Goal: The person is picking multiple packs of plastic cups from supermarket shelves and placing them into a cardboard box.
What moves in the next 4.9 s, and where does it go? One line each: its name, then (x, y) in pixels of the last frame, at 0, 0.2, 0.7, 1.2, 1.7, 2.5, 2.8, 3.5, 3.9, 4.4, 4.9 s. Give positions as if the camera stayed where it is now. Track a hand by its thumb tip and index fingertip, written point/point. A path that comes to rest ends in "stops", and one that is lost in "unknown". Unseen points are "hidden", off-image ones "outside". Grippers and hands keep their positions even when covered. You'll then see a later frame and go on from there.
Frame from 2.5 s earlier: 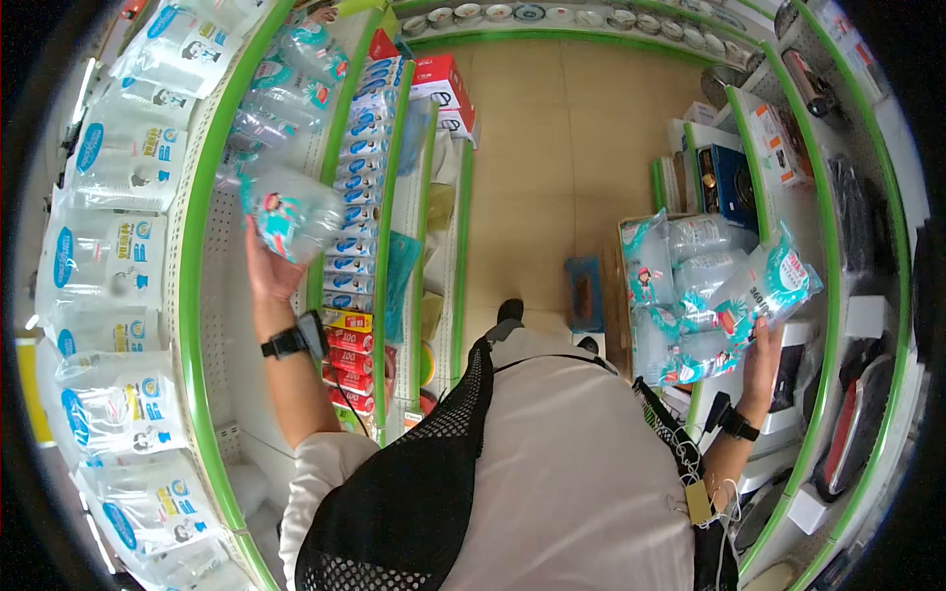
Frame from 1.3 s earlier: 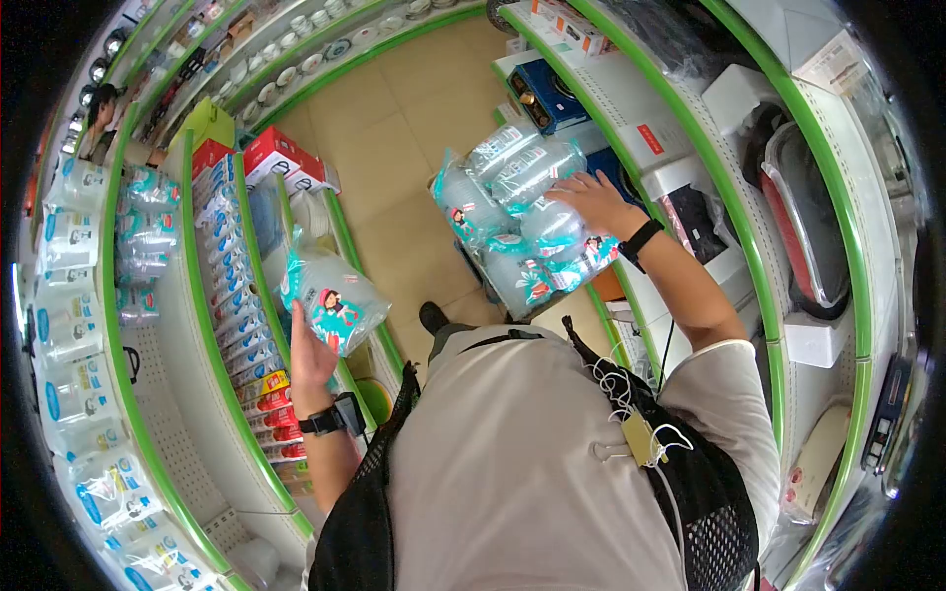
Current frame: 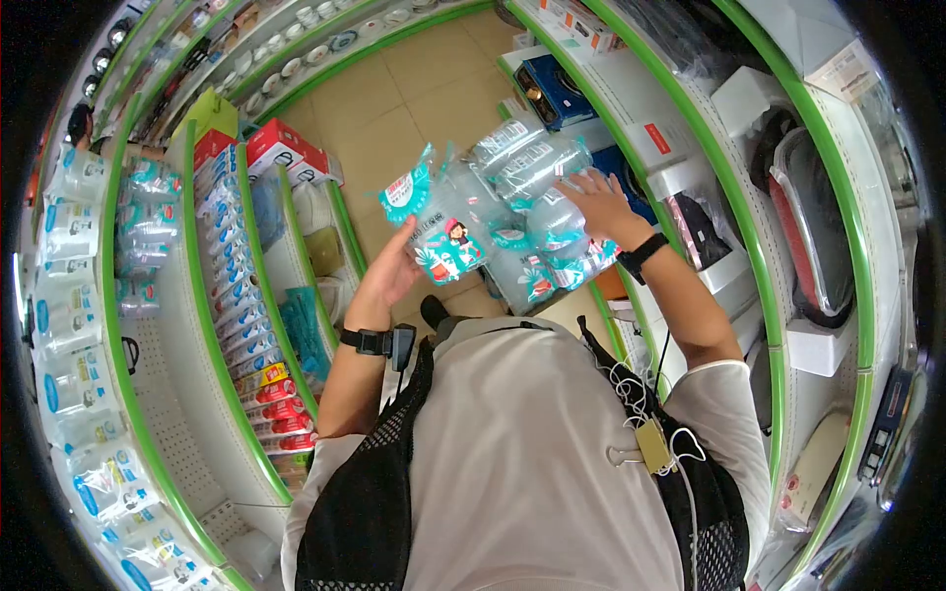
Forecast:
teal pack of clear plastic cups: (436, 229) (438, 229) (472, 220) (491, 207) (512, 206) (557, 162) (565, 163) (565, 163) (565, 163) hidden hidden
teal pack of clear plastic cups: (554, 219) (555, 217) (567, 215) (561, 213) (578, 216) (578, 216) (578, 216) (578, 216) (578, 216) hidden hidden
left hand: (408, 213)/(430, 213) (416, 216)/(426, 216) (471, 222)/(462, 206) (495, 209)/(481, 184) (515, 211)/(509, 178) (563, 164)/(554, 140) (577, 160)/(564, 126) (710, 405)/(707, 407) (747, 479)/(741, 480) (745, 525)/(737, 526) (713, 589)/(707, 589)
right hand: (591, 215)/(561, 183) (580, 205)/(558, 178) (570, 210)/(548, 188) (599, 216)/(589, 186) (652, 307)/(662, 287) (635, 410)/(653, 400) (663, 445)/(679, 436) (672, 539)/(684, 536) (665, 574)/(674, 573) outside outside

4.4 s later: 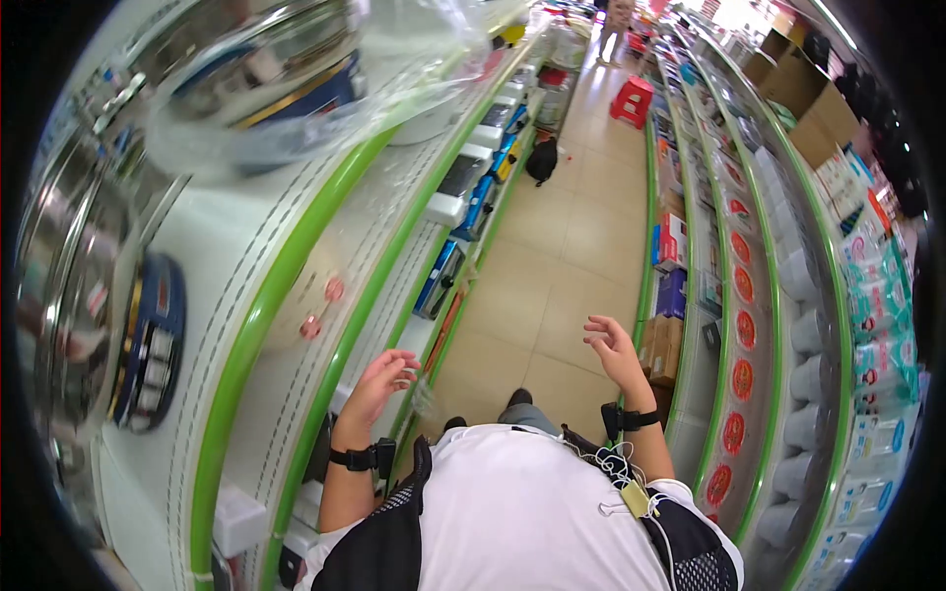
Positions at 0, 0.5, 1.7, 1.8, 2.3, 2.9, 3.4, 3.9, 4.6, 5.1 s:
left hand: (401, 357)/(412, 353) (509, 227)/(516, 228) (657, 139)/(660, 145) (665, 145)/(668, 151) (712, 163)/(714, 169) (698, 147)/(701, 152) (666, 127)/(668, 132) (644, 136)/(645, 142) (719, 281)/(716, 291) (709, 465)/(700, 471)
right hand: (593, 335)/(592, 315) (663, 266)/(663, 253) (736, 250)/(742, 247) (737, 259)/(744, 257) (772, 268)/(777, 266) (774, 232)/(775, 229) (749, 209)/(751, 207) (722, 229)/(726, 229) (663, 438)/(671, 446) (517, 552)/(519, 564)

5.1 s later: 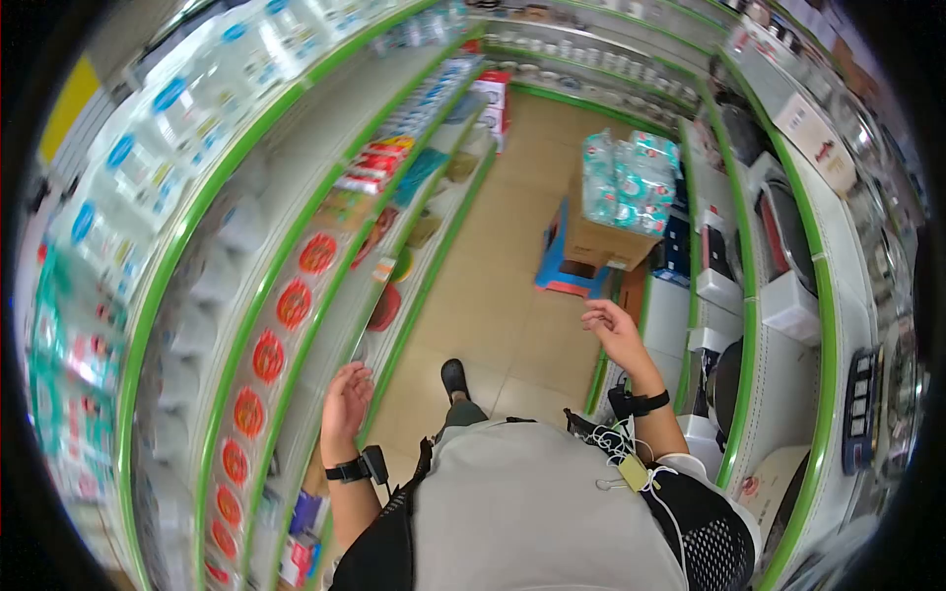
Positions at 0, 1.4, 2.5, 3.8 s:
left hand: (347, 367)/(357, 361) (419, 89)/(425, 90) (446, 22)/(436, 27) (450, 18)/(443, 25)
right hand: (591, 319)/(585, 303) (589, 101)/(588, 95) (663, 129)/(671, 126) (621, 112)/(639, 116)

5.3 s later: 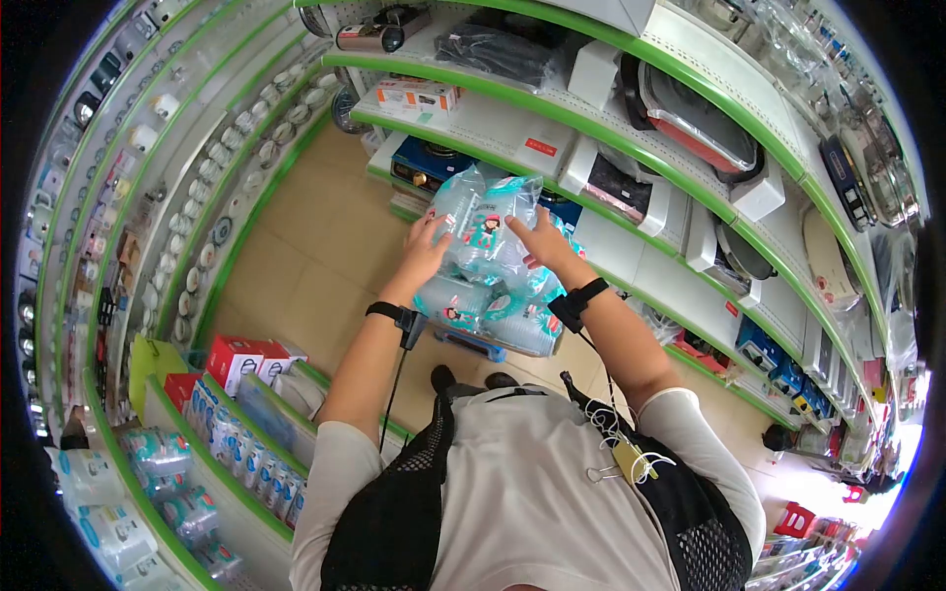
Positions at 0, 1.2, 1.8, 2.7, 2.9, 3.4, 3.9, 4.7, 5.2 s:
teal pack of clear plastic cups: (495, 226) (500, 225) (460, 235) (496, 223) stops
wide teal pack of plastic cups: (192, 513) (192, 513) (160, 456) (215, 397) (222, 397) (241, 305) (303, 265) (543, 304) (535, 319)
small teal pack of plastic cups: (219, 560) (219, 560) (219, 560) (219, 560) (219, 560) (203, 504) (198, 496) (419, 306) (447, 292)
left hand: (448, 234)/(442, 212) (244, 497)/(240, 485) (172, 464)/(171, 480) (199, 434)/(208, 405) (195, 461)/(205, 438) (187, 508)/(183, 528) (176, 515)/(184, 497) (387, 310)/(403, 311) (427, 286)/(436, 294)
right hand: (506, 218)/(541, 212) (492, 267)/(472, 233) (402, 261)/(389, 225) (219, 394)/(212, 361) (219, 397)/(219, 380) (253, 307)/(252, 305) (330, 271)/(327, 265) (559, 336)/(573, 272) (565, 343)/(564, 290)

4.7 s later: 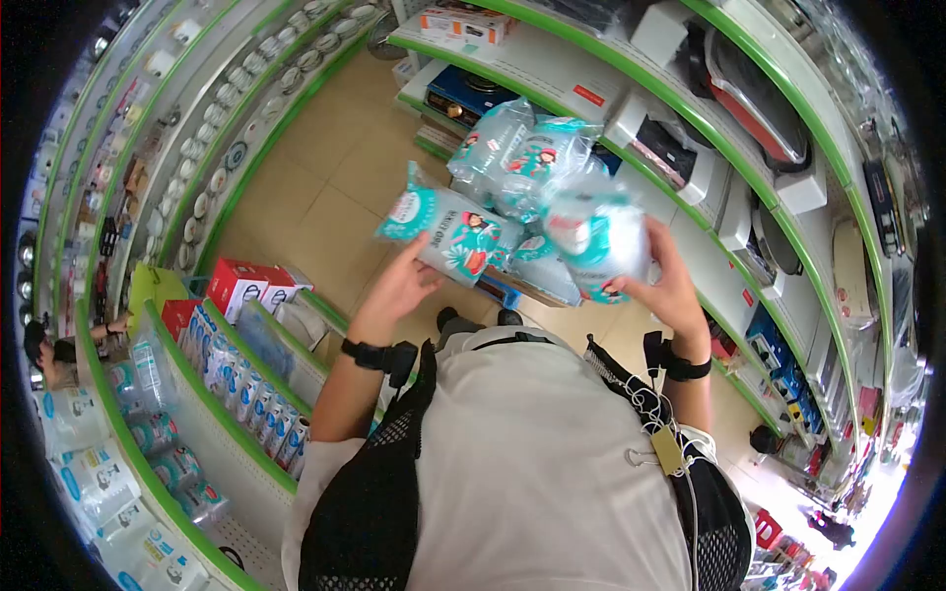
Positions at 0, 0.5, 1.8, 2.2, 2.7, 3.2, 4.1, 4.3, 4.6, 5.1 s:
wide teal pack of plastic cups: (600, 244) (593, 263) (581, 270) (576, 271) (582, 272) (580, 269) (590, 272) (583, 268) (568, 265) (573, 270)
small teal pack of plastic cups: (451, 233) (485, 224) (479, 226) (476, 228) (478, 228) (477, 226) (466, 224) (442, 231) (435, 242) (452, 241)
left hand: (419, 231)/(435, 236) (463, 213)/(468, 225) (448, 219)/(454, 226) (448, 219)/(454, 228) (449, 219)/(456, 228) (448, 218)/(457, 228) (436, 221)/(445, 227) (412, 230)/(425, 234) (403, 242)/(417, 245) (422, 239)/(431, 242)
right hand: (613, 281)/(634, 216) (609, 292)/(615, 235) (592, 284)/(599, 237) (585, 278)/(594, 243) (592, 282)/(605, 238) (588, 275)/(603, 231) (601, 290)/(609, 245) (594, 288)/(601, 242) (578, 283)/(586, 236) (584, 282)/(594, 239)

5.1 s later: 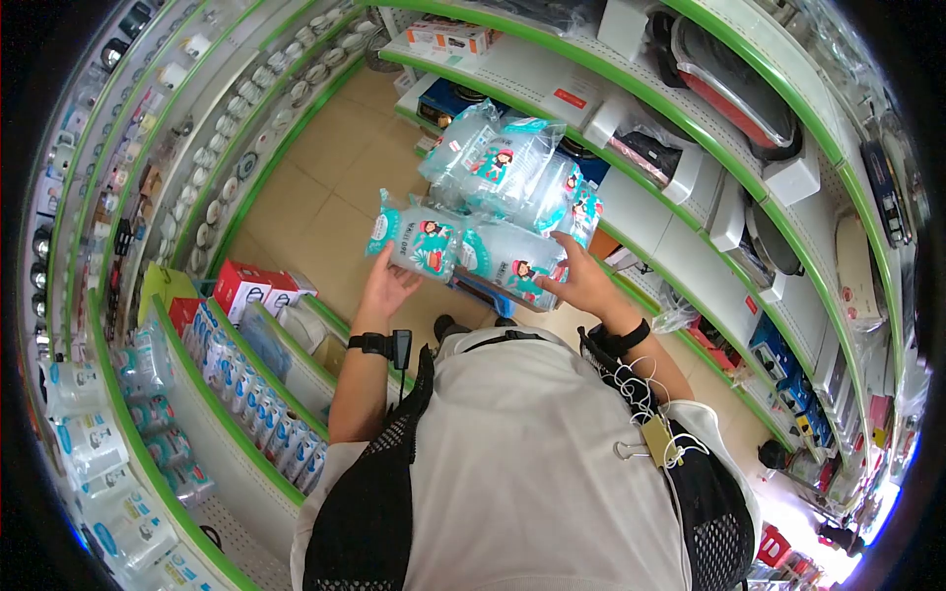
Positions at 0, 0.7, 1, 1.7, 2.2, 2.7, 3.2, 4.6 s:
small teal pack of plastic cups: (418, 241) (435, 235) (428, 233) (442, 224) (437, 228) (444, 228) (448, 225) (440, 225)
left hand: (389, 239)/(403, 243) (409, 232)/(422, 236) (400, 232)/(412, 237) (416, 212)/(430, 224) (414, 219)/(430, 229) (421, 217)/(435, 227) (431, 223)/(440, 228) (417, 221)/(430, 230)
right hand: (540, 278)/(553, 235) (553, 275)/(572, 232) (551, 287)/(565, 233) (549, 293)/(562, 238) (548, 298)/(564, 240) (556, 301)/(568, 242) (563, 285)/(579, 246) (558, 289)/(575, 240)

